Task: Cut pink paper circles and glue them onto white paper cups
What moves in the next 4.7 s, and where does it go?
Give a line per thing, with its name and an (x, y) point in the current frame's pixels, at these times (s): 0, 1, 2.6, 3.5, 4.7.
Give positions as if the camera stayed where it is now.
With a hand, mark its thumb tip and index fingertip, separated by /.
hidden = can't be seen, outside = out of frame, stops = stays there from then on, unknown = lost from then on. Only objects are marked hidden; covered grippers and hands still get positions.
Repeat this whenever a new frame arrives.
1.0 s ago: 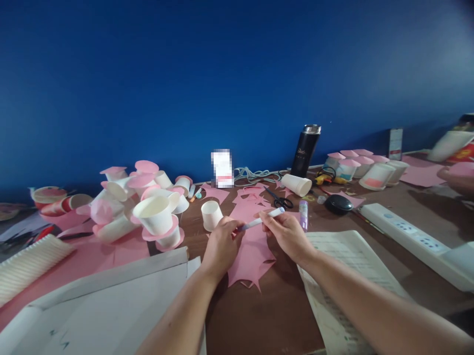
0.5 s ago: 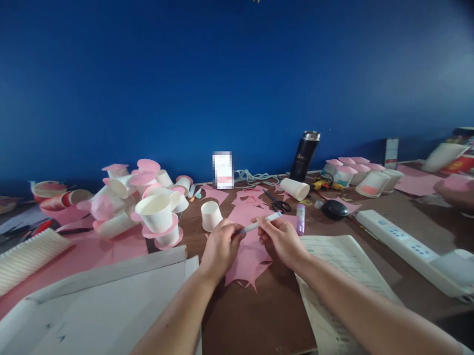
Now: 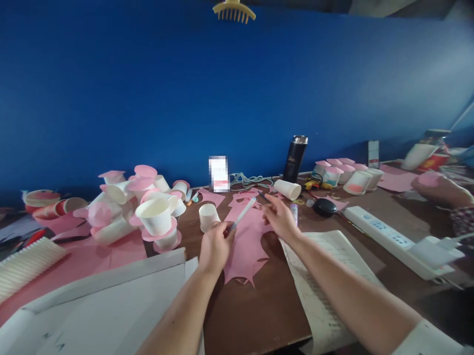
white marker pen: (243, 213) (192, 201) (214, 242) stops
black-handled scissors: (271, 204) (272, 206) (272, 201) (268, 212) (261, 226)
pink paper sheet with circular cutouts: (245, 238) (245, 238) (239, 193) (226, 200) hidden
left hand: (234, 229)/(236, 226) (197, 215)/(193, 211) (218, 211)/(215, 214) (204, 207)/(204, 211) unknown
right hand: (263, 206)/(260, 198) (270, 210)/(273, 210) (275, 209)/(261, 201) (271, 217)/(260, 220) (261, 236)/(257, 238)

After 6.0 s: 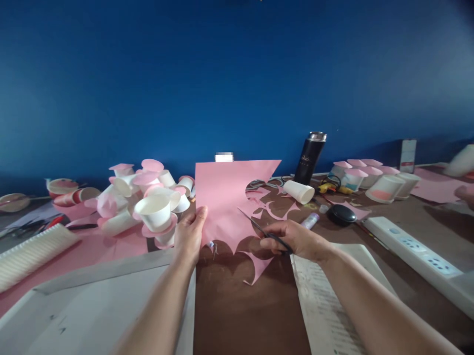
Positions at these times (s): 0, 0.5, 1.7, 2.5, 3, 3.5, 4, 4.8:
pink paper sheet with circular cutouts: (227, 200) (228, 199) (234, 205) (236, 204) (238, 205) (241, 211) (243, 209) (242, 205)
left hand: (207, 208)/(207, 214) (206, 208)/(208, 214) (211, 209)/(207, 223) (210, 209)/(206, 224) (213, 211)/(205, 227) (217, 214)/(206, 229) (217, 214)/(204, 230) (203, 206)/(207, 214)
right hand: (260, 243)/(261, 247) (259, 244)/(263, 250) (259, 243)/(268, 250) (259, 245)/(256, 248) (259, 249)/(254, 246) (260, 250)/(255, 247) (261, 249)/(256, 248) (261, 240)/(255, 235)

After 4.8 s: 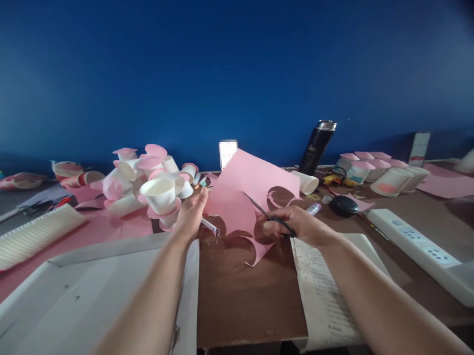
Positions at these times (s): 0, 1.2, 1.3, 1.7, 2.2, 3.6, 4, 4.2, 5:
black-handled scissors: (267, 216) (260, 213) (260, 213) (260, 212) (262, 212) (259, 213) (260, 211) stops
right hand: (264, 224)/(257, 221) (253, 222)/(248, 215) (253, 222)/(249, 214) (252, 220)/(250, 215) (254, 219)/(254, 221) (252, 219)/(247, 214) (255, 217)/(249, 218) (255, 216)/(248, 214) (255, 215)/(249, 213)

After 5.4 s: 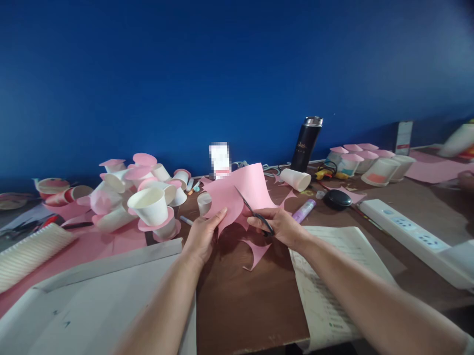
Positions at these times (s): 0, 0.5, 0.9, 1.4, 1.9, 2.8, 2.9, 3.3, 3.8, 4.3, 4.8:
left hand: (227, 209)/(228, 205) (224, 208)/(226, 203) (227, 211)/(225, 207) (221, 211)/(220, 213) (227, 212)/(225, 209) (225, 209)/(224, 208) stops

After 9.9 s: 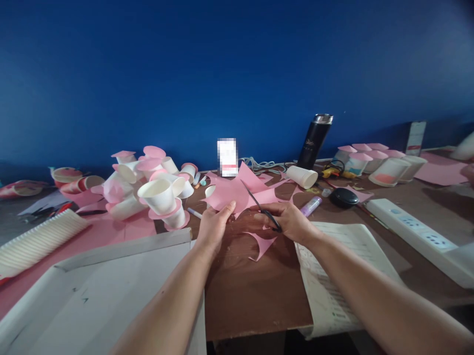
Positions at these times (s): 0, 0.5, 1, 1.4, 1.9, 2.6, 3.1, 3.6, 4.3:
black-handled scissors: (261, 208) (261, 209) (263, 207) (264, 207) (264, 207) (264, 207) (263, 208) (264, 208) (273, 198)
pink paper sheet with circular cutouts: (238, 193) (238, 193) (240, 194) (241, 194) (240, 195) (240, 195) (239, 193) (239, 193) (254, 203)
left hand: (236, 202)/(234, 207) (235, 201)/(235, 206) (240, 204)/(237, 211) (236, 203)/(235, 213) (235, 202)/(234, 208) (232, 200)/(231, 208) (230, 199)/(230, 206) (227, 198)/(226, 207) unknown
right hand: (254, 216)/(250, 209) (255, 216)/(248, 210) (257, 214)/(252, 206) (257, 215)/(252, 208) (258, 215)/(253, 208) (257, 214)/(252, 207) (256, 214)/(252, 208) (257, 215)/(251, 210) (265, 204)/(262, 195)

